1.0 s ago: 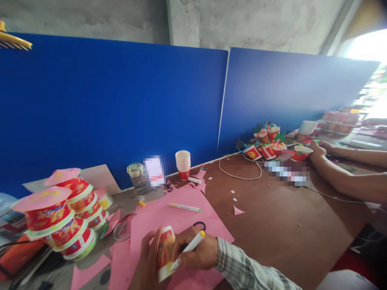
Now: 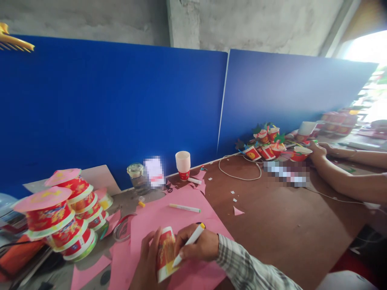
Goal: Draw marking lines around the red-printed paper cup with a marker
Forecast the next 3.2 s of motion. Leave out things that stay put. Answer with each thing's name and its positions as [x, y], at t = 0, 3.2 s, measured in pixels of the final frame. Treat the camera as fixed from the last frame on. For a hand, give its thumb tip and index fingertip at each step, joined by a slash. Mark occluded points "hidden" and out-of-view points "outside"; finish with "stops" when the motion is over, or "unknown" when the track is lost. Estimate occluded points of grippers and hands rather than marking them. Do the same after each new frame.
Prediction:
red-printed paper cup: [166, 254] [159, 242]
white marker with yellow end: [189, 244] [191, 222]
left hand: [172, 264]/[159, 229] [159, 258]/[140, 229]
right hand: [182, 253]/[174, 254] [185, 220]/[184, 208]

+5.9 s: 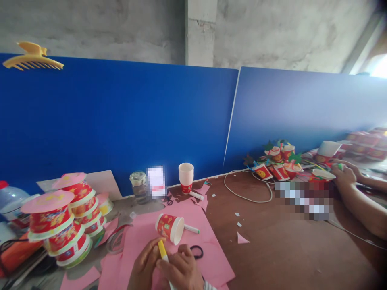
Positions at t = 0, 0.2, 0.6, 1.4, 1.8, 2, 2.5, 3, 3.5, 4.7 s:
red-printed paper cup: [170, 228] [170, 228] [170, 228] [158, 257] [162, 264] [162, 267] [161, 270] [159, 270] [157, 267] [154, 263]
white marker with yellow end: [167, 268] [171, 266] [198, 222] [196, 209] [188, 213] [181, 210] [179, 203] stops
white marker with green end: [190, 229] [190, 229] [190, 229] [190, 229] [190, 229] [190, 229] [180, 226] [187, 218] [184, 236] [187, 238]
bright yellow marker cap: [162, 249] [165, 245] [199, 206] [206, 203] [199, 205] [191, 205] [187, 201] stops
pale yellow marker cap: [171, 221] [171, 221] [171, 221] [171, 221] [171, 221] [171, 221] [171, 222] [178, 200] [182, 212] [175, 219]
left hand: [157, 249]/[161, 241] [158, 249]/[158, 234] [168, 248]/[153, 220] [159, 269]/[150, 236] [165, 288]/[153, 243] outside/[154, 244] outside/[153, 247] outside/[149, 242] [165, 289]/[148, 240] [163, 282]/[143, 239]
right hand: [163, 269]/[153, 261] [165, 263]/[157, 257] [197, 230]/[193, 209] [200, 215]/[197, 200] [191, 217]/[189, 204] [183, 219]/[184, 205] [184, 232]/[184, 229] [188, 220]/[186, 207] [187, 228]/[178, 234] [187, 232]/[182, 222]

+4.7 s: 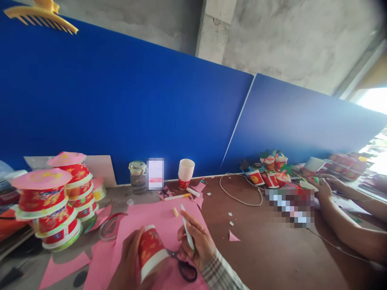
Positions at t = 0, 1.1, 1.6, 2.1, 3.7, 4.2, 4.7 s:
red-printed paper cup: [152, 253] [149, 252] [148, 251] [153, 245] [154, 249] stops
white marker with green end: [188, 231] hidden [171, 256] [177, 246] [187, 245] [180, 248] [179, 250]
left hand: [159, 272]/[142, 229] [157, 270]/[135, 230] [158, 267]/[136, 227] [156, 267]/[133, 226] [162, 262]/[145, 227] [162, 263]/[148, 228] [163, 262]/[149, 228]

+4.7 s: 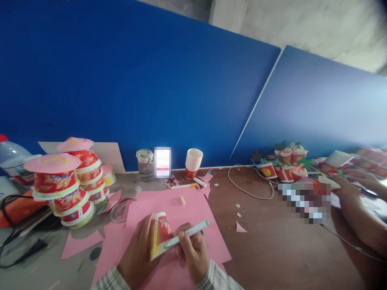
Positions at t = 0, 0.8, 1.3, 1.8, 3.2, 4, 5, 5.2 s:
left hand: [169, 246]/[156, 214] [165, 245]/[151, 215] [163, 244]/[152, 216] [161, 244]/[152, 217] [167, 248]/[151, 215] [163, 245]/[151, 216] stops

